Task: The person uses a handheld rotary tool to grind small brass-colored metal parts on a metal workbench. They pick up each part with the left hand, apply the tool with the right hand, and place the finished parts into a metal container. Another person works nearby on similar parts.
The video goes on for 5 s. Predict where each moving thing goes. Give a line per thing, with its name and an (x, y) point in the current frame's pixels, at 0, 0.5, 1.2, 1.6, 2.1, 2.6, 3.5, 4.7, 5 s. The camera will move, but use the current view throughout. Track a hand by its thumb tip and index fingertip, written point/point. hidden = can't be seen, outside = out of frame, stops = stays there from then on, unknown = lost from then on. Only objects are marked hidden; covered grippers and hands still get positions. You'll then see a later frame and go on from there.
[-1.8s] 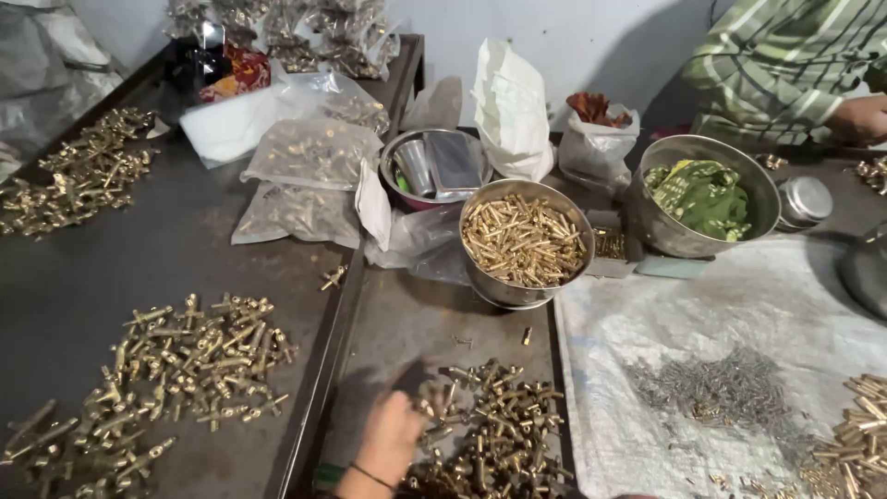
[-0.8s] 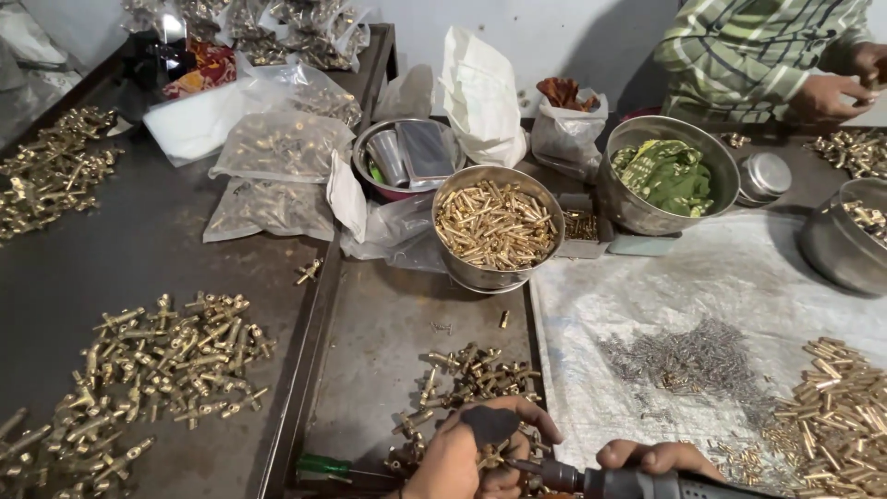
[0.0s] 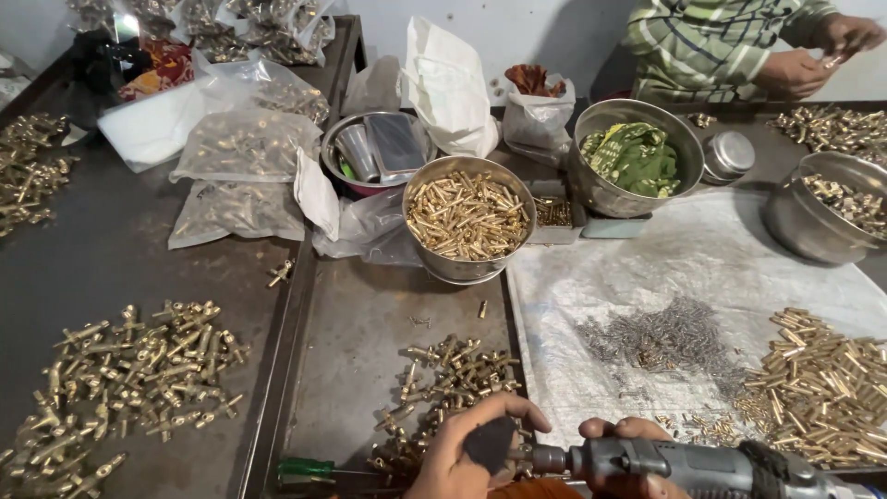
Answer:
gray handheld rotary tool: (693, 471) (691, 483) (699, 491) (707, 485) (698, 471) outside outside outside outside
brass cross-shaped fitting: (516, 455) (497, 449) (509, 452) (517, 458) (544, 463) (478, 455) (493, 451) (510, 418) (495, 421)
left hand: (499, 459)/(538, 431) (501, 394)/(533, 411) (519, 402)/(550, 418) (522, 430)/(552, 435) (541, 486)/(553, 433) (496, 412)/(519, 430) (508, 416)/(518, 424) (499, 395)/(527, 399) (503, 387)/(524, 417)
right hand: (647, 476)/(623, 427) (695, 470)/(652, 447) (704, 478)/(658, 451) (682, 492)/(653, 443) (666, 467)/(637, 437) outside/(630, 452) outside/(637, 476) outside/(664, 453) (696, 498)/(642, 456)

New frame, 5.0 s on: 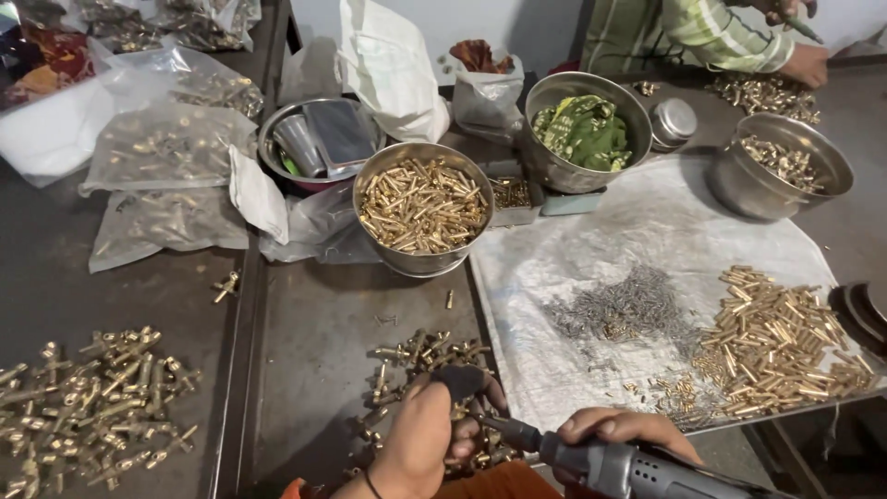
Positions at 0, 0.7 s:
gray handheld rotary tool: (644, 474) (558, 456)
brass cross-shaped fitting: (464, 412) (444, 428)
left hand: (469, 377)/(492, 404) (448, 387)/(483, 404)
right hand: (658, 458)/(606, 425) (621, 456)/(580, 441)

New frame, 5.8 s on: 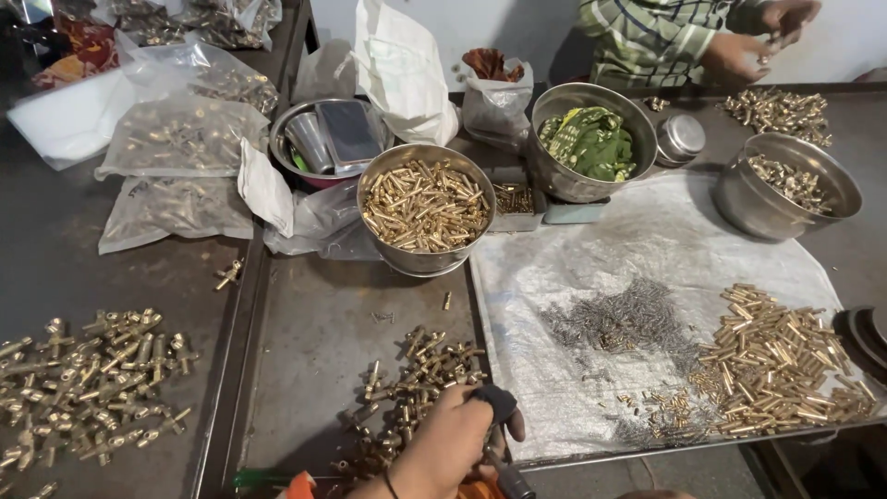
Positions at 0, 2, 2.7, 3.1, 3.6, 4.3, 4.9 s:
brass cross-shaped fitting: (488, 446) (479, 435) (449, 423) hidden hidden hidden hidden
brass cross-shaped fitting: (371, 381) (371, 381) (371, 381) (371, 381) (369, 379) (379, 385) (385, 430)
left hand: (500, 407)/(515, 433) (481, 394)/(502, 411) (433, 413)/(456, 409) (269, 370)/(267, 343) (365, 392)/(362, 376) (383, 364)/(400, 354) (397, 395)/(413, 420)

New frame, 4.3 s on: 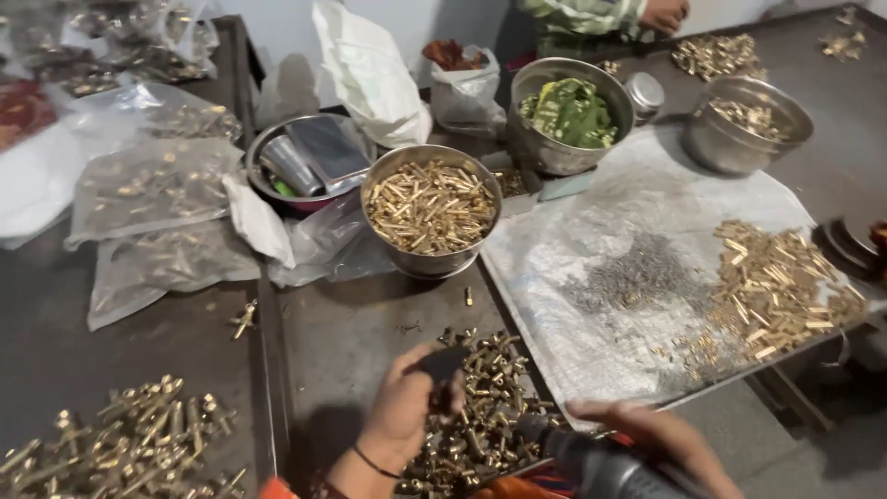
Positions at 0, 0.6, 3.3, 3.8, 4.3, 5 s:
brass cross-shaped fitting: (445, 398) (468, 442) hidden hidden hidden hidden
brass cross-shaped fitting: hidden hidden hidden hidden (448, 410) (456, 470)
left hand: (437, 376)/(451, 363) (464, 404)/(486, 424) (459, 352)/(459, 336) (433, 387)/(442, 367) (444, 393)/(457, 382) (454, 421)/(487, 449)
right hand: (644, 473)/(628, 413) (657, 445)/(601, 423) unknown

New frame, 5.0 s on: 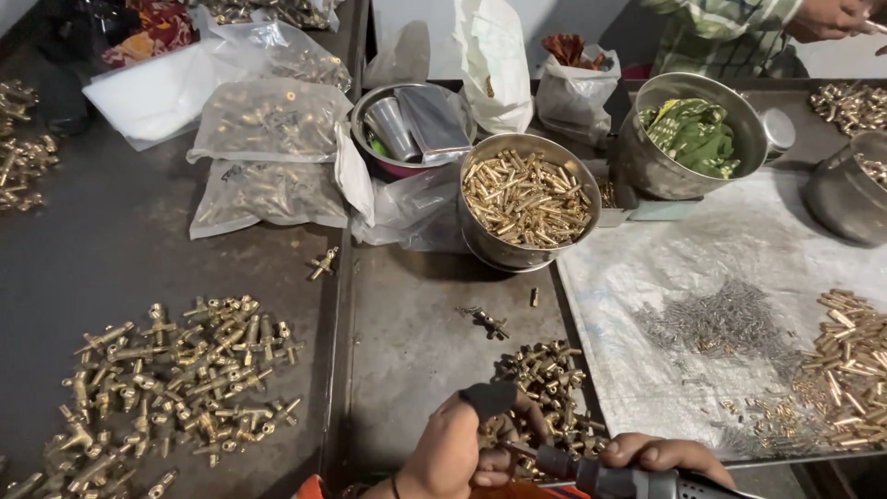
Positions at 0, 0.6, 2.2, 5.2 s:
gray handheld rotary tool: (658, 487) (693, 495) hidden (634, 481)
brass cross-shaped fitting: (496, 434) (514, 461) hidden hidden
brass cross-shaped fitting: (491, 324) (491, 324) (475, 355) (492, 433)
left hand: (503, 389)/(531, 423) (516, 414)/(537, 445) (458, 353)/(478, 341) (492, 397)/(519, 426)
right hand: (695, 482)/(653, 459) outside/(647, 445) outside (666, 484)/(631, 469)

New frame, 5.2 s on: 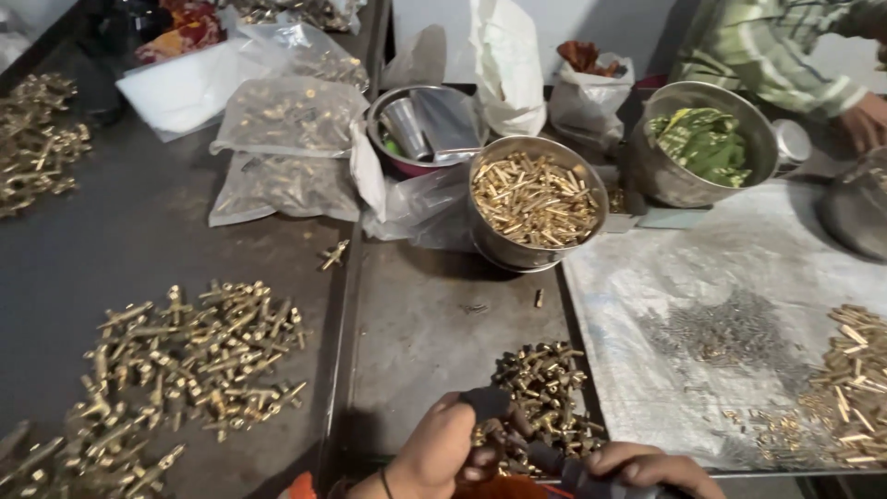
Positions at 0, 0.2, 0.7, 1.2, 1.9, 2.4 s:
gray handheld rotary tool: (631, 491) (621, 490) (642, 495) outside outside outside
brass cross-shaped fitting: (492, 434) (489, 440) (494, 449) (504, 473) (489, 450) (487, 461)
left hand: (493, 399)/(519, 428) (502, 398)/(523, 434) (505, 404)/(531, 435) (496, 444)/(532, 437) (496, 389)/(531, 430) (497, 415)/(530, 437)
right hand: (663, 495)/(629, 479) (661, 491)/(630, 472) (685, 486)/(641, 467) (687, 489)/(637, 464) (697, 493)/(654, 476) (697, 484)/(642, 477)

